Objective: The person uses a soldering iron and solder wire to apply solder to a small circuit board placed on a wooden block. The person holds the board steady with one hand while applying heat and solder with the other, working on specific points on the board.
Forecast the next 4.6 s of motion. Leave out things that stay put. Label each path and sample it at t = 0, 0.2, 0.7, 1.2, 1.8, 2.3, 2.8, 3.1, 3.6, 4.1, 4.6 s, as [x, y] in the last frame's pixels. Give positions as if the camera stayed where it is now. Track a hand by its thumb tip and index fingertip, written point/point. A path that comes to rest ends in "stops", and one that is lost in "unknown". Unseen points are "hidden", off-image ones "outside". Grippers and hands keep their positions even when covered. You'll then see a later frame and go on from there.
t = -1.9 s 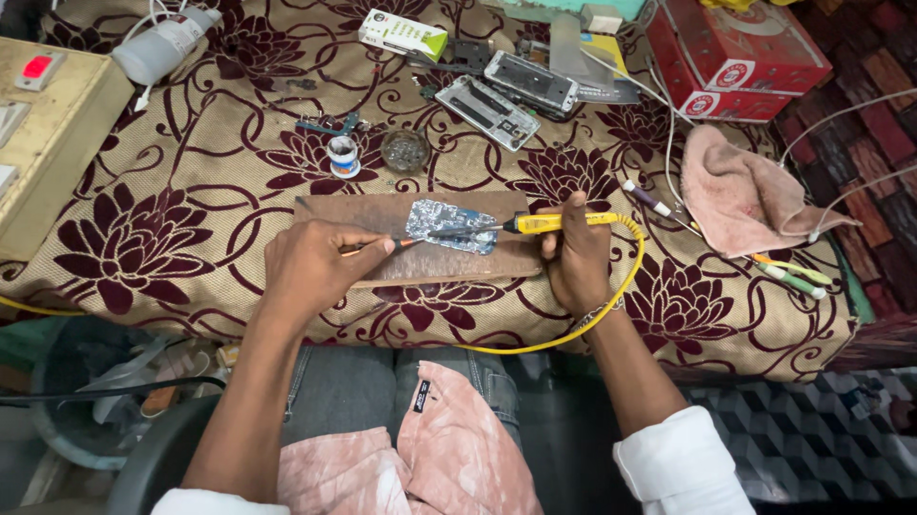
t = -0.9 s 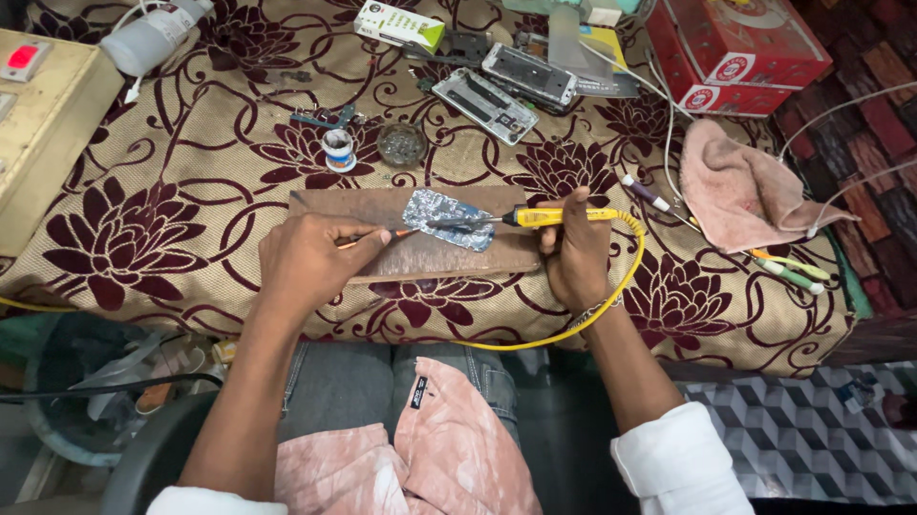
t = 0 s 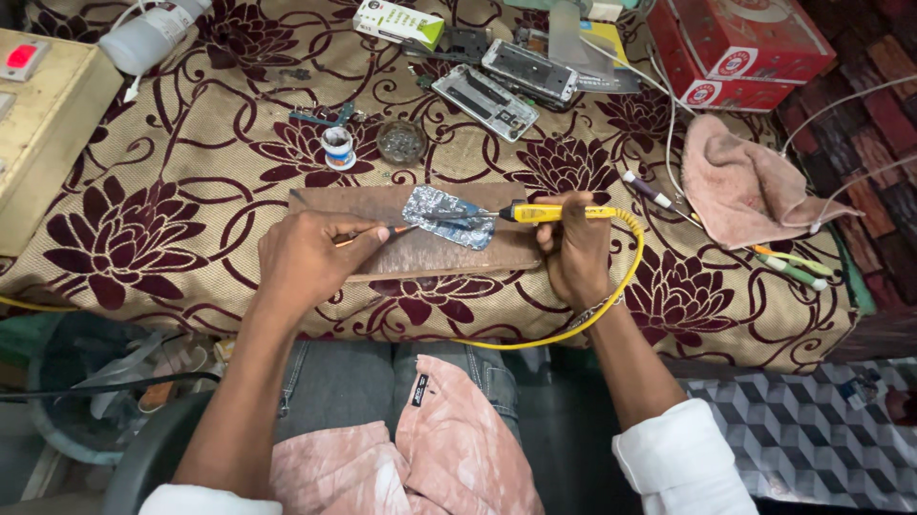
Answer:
thin orange and black screwdriver: [371, 236] [371, 234] [369, 232] [370, 232] [367, 227] [368, 232] [366, 231] [363, 223] [357, 213] [363, 235] [364, 229]
left hand: [384, 237]/[371, 227] [385, 236]/[373, 226] [378, 230]/[364, 225] [381, 229]/[368, 226] [377, 228]/[365, 227] [379, 231]/[367, 231] [375, 236]/[368, 222] [360, 237]/[361, 211] [354, 225]/[356, 205] [355, 231]/[353, 231] [354, 227]/[354, 226]
right hand: [588, 198]/[545, 206] [587, 198]/[543, 206] [586, 197]/[541, 207] [583, 195]/[543, 205] [585, 195]/[543, 206] [582, 196]/[540, 209] [587, 193]/[544, 207] [586, 191]/[544, 206] [569, 189]/[540, 210] [577, 186]/[543, 210] [591, 184]/[555, 210]

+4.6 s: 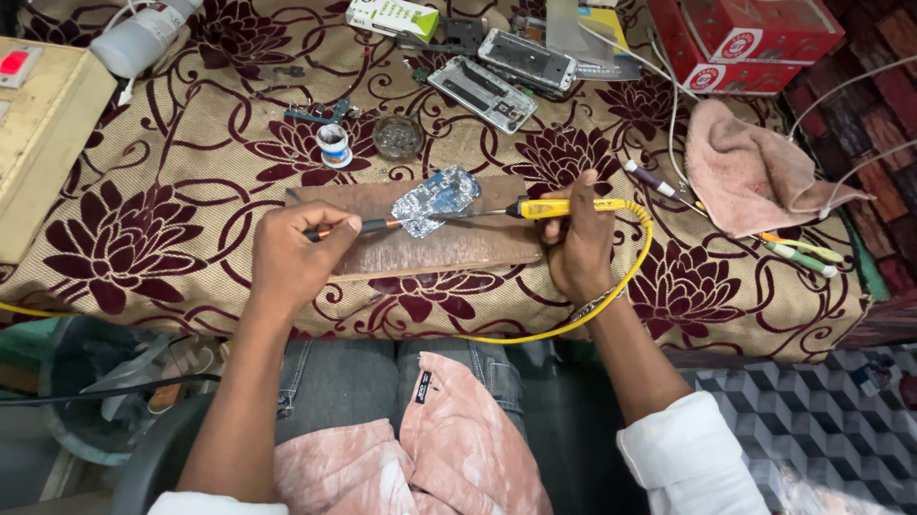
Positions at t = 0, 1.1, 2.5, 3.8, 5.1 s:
yellow soldering iron: [545, 209] [532, 200] [484, 221] [553, 210] [552, 206]
thin orange and black screwdriver: [364, 226] [340, 198] [333, 191] [368, 222] [366, 220]
left hand: [354, 225]/[354, 224] [318, 192]/[336, 196] [306, 183]/[326, 193] [364, 212]/[358, 217] [358, 210]/[352, 214]
right hand: [592, 174]/[557, 202] [570, 185]/[542, 199] [502, 216]/[486, 208] [599, 168]/[564, 206] [607, 172]/[562, 198]

